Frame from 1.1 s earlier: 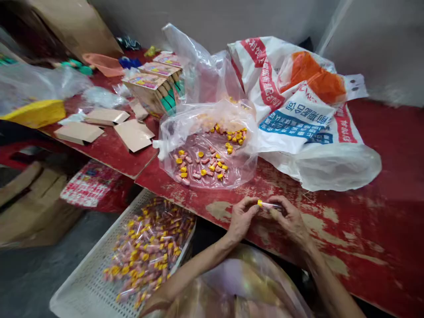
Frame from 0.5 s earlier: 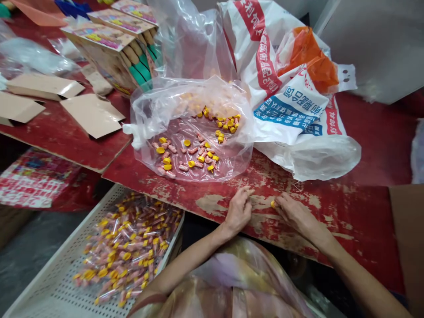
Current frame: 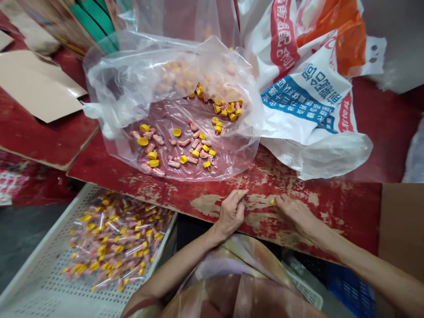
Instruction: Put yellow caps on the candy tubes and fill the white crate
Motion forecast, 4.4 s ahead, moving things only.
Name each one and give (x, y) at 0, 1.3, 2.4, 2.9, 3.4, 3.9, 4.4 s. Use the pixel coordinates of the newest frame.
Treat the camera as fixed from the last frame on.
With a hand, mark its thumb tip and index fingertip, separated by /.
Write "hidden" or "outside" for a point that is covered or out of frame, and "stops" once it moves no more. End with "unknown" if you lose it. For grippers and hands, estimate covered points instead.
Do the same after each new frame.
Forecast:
candy tube with yellow cap: (275, 201) (262, 207) hidden hidden hidden hidden hidden
clear plastic tube: hidden hidden hidden hidden hidden (316, 179) (299, 186)
left hand: (242, 201)/(251, 191) (241, 210)/(246, 200) (92, 237)/(92, 242) (110, 192)/(111, 183) (220, 116)/(221, 115) (219, 116)/(219, 110) (253, 192)/(246, 182)
right hand: (285, 208)/(279, 209) (270, 211)/(260, 207) (309, 150)/(307, 156) unknown

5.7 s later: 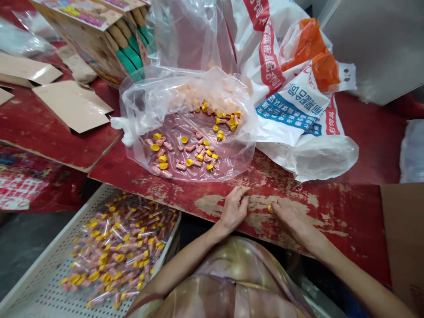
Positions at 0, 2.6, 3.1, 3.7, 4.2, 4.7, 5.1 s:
yellow cap with pink candy: hidden hidden hidden (222, 172) (265, 191) (263, 194) (264, 201)
clear plastic tube: hidden hidden hidden hidden (285, 196) (280, 198) (272, 204)
left hand: (247, 198)/(254, 191) (201, 136)/(206, 133) (217, 122)/(219, 120) (223, 174)/(219, 167) (265, 195)/(258, 186) (264, 198)/(256, 191) (264, 206)/(266, 198)

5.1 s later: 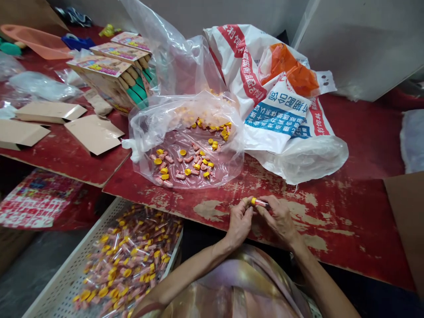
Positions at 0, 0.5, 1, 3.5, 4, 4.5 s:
yellow cap with pink candy: (255, 201) (272, 208) (274, 208) hidden hidden hidden
clear plastic tube: (263, 204) (278, 210) (280, 209) hidden hidden hidden
left hand: (255, 206)/(258, 199) (240, 201)/(246, 191) (239, 199)/(244, 189) (225, 185)/(229, 183) (233, 194)/(236, 189) (229, 189)/(229, 186)
right hand: (259, 207)/(257, 202) (277, 209)/(281, 215) (276, 212)/(281, 217) unknown

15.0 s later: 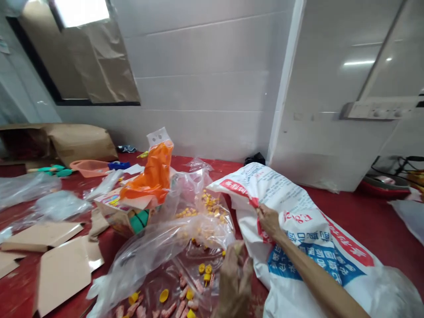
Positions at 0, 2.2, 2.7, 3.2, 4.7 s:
white printed woven sack: (301, 238) (308, 209) (289, 209) (286, 226) hidden
left hand: (248, 262)/(247, 245) (270, 250)/(255, 231) (260, 245)/(252, 229) (259, 244)/(250, 231) (279, 253)/(269, 236)
right hand: (258, 208)/(258, 213) (314, 113)/(298, 111) (289, 140)/(284, 141) (246, 177)/(256, 178) unknown

